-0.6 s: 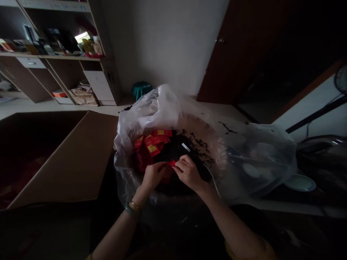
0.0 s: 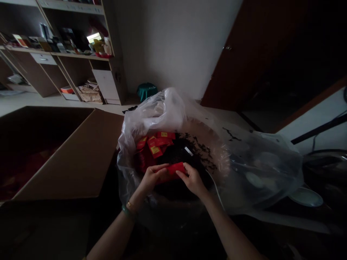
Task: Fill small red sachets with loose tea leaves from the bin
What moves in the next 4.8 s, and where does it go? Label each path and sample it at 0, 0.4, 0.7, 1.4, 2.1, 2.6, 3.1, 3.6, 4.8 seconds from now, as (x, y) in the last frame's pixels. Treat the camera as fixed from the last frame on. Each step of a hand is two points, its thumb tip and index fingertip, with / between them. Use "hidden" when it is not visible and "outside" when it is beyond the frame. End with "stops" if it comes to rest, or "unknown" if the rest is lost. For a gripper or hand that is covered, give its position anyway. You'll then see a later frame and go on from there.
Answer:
red tea sachet with gold label: (171, 171) (169, 170) (170, 172) (168, 171) (155, 166) (153, 166) (155, 165) (166, 162) (159, 160)
left hand: (167, 169)/(168, 164) (163, 165)/(164, 165) (163, 167)/(166, 167) (166, 177)/(164, 161) (157, 171)/(153, 161) (156, 169)/(149, 159) (158, 169)/(152, 159) (168, 167)/(165, 156) (163, 161)/(157, 153)
right hand: (176, 171)/(176, 170) (173, 172)/(172, 169) (175, 167)/(169, 170) (172, 169)/(166, 170) (166, 167)/(167, 157) (165, 186)/(158, 172) (177, 175)/(171, 171) (180, 158)/(176, 155) (179, 186)/(168, 164)

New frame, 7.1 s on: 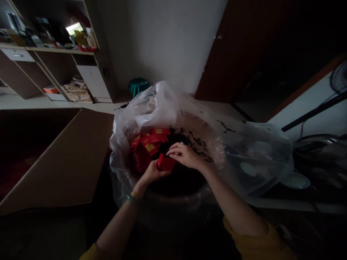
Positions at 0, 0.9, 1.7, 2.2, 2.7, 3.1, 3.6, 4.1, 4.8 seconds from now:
left hand: (172, 173)/(168, 166) (172, 175)/(169, 163) (171, 170)/(166, 159) (173, 176)/(170, 162) (173, 174)/(170, 160) (171, 170)/(166, 160) (168, 167)/(166, 161) (163, 156)/(162, 158) (171, 163)/(168, 161)
right hand: (170, 156)/(166, 157) (175, 160)/(170, 159) (163, 162)/(164, 159) (171, 171)/(169, 167) (171, 165)/(170, 162) (177, 152)/(176, 149) (165, 159)/(161, 152) (165, 158)/(165, 157) (184, 153)/(186, 147)

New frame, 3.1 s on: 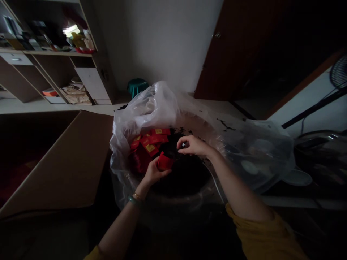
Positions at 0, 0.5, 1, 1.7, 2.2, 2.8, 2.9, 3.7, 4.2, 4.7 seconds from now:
red tea sachet with gold label: (165, 162) (161, 162) (163, 169) (165, 169) (166, 169) (165, 174) stops
black handheld heat sealer: (184, 146) (184, 146) (184, 146) (186, 148) (180, 152) (169, 158) (168, 159) (170, 160) (168, 161) (170, 159)
left hand: (171, 171)/(167, 161) (169, 168)/(167, 161) (163, 156)/(163, 158) (171, 164)/(169, 162) (173, 165)/(171, 163) (173, 165)/(172, 166) (173, 166)/(171, 166) (170, 161)/(169, 158) (165, 160)/(165, 159) (169, 162)/(165, 154)
right hand: (178, 152)/(176, 150) (166, 159)/(162, 153) (165, 159)/(166, 157) (185, 153)/(186, 147) (179, 158)/(179, 149) (171, 163)/(168, 158) stops

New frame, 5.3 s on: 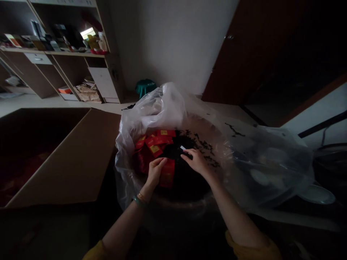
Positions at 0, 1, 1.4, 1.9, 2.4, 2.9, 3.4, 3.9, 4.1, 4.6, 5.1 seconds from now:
red tea sachet with gold label: hidden hidden hidden hidden hidden (140, 150) (167, 166) (169, 170) (169, 171) (171, 174) (170, 175)
left hand: (167, 159)/(168, 161) (154, 160)/(144, 153) (154, 163)/(147, 156) (154, 165)/(150, 161) (152, 164)/(147, 159) (152, 163)/(144, 157) (165, 163)/(163, 157) (166, 162)/(167, 159) (170, 164)/(170, 162) (174, 163)/(182, 172) (172, 163)/(177, 170)
right hand: (180, 157)/(181, 152) (147, 149)/(145, 146) (150, 154)/(152, 140) (134, 156)/(135, 152) (136, 158)/(139, 156) (138, 148)/(141, 150) (167, 154)/(168, 156) (171, 161)/(168, 157) (169, 161)/(172, 164) (174, 169)/(176, 170) (171, 165)/(173, 168)

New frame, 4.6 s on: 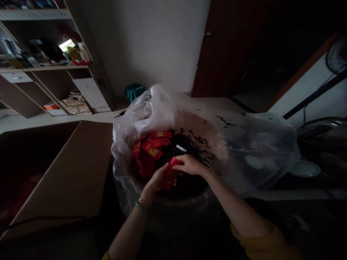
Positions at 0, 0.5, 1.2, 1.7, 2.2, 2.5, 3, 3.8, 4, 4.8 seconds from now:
red tea sachet with gold label: (170, 174) (169, 175) (168, 178) (170, 177) (170, 160) (168, 159) (158, 156) (157, 155) (157, 155) (161, 157)
left hand: (171, 163)/(181, 170) (170, 163)/(176, 169) (174, 170)/(174, 170) (172, 166)/(171, 168) (171, 167)/(165, 153) (167, 165)/(165, 153) (159, 161)/(156, 152) (158, 160)/(153, 152) (159, 160)/(153, 152) (162, 164)/(157, 152)
right hand: (173, 168)/(175, 169) (169, 166)/(171, 167) (171, 170)/(168, 172) (170, 167)/(174, 173) (171, 153)/(170, 159) (170, 153)/(166, 156) (173, 193)/(163, 167) (157, 191)/(153, 175) (162, 183)/(158, 173) (169, 151)/(166, 146)

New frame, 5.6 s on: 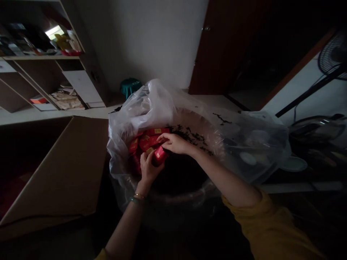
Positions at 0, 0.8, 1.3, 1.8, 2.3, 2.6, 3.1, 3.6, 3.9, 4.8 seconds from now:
red tea sachet with gold label: (159, 155) (159, 155) (160, 155) (158, 156) (158, 158) (159, 158) (164, 160) (164, 163) (162, 162) (166, 165)
left hand: (161, 161)/(155, 150) (160, 160)/(154, 150) (162, 162)/(156, 150) (161, 161)/(154, 149) (164, 162)/(156, 153) (167, 164)/(157, 155) (170, 168)/(162, 156) (172, 170)/(165, 163) (171, 168)/(164, 160) (171, 175)/(168, 159)
right hand: (162, 146)/(157, 142) (170, 174)/(165, 172) (173, 150)/(168, 146) (172, 146)/(167, 143) (165, 159)/(164, 156) (171, 151)/(169, 144) (168, 158)/(162, 154) (171, 157)/(166, 156) (173, 153)/(167, 151) (173, 168)/(167, 166)

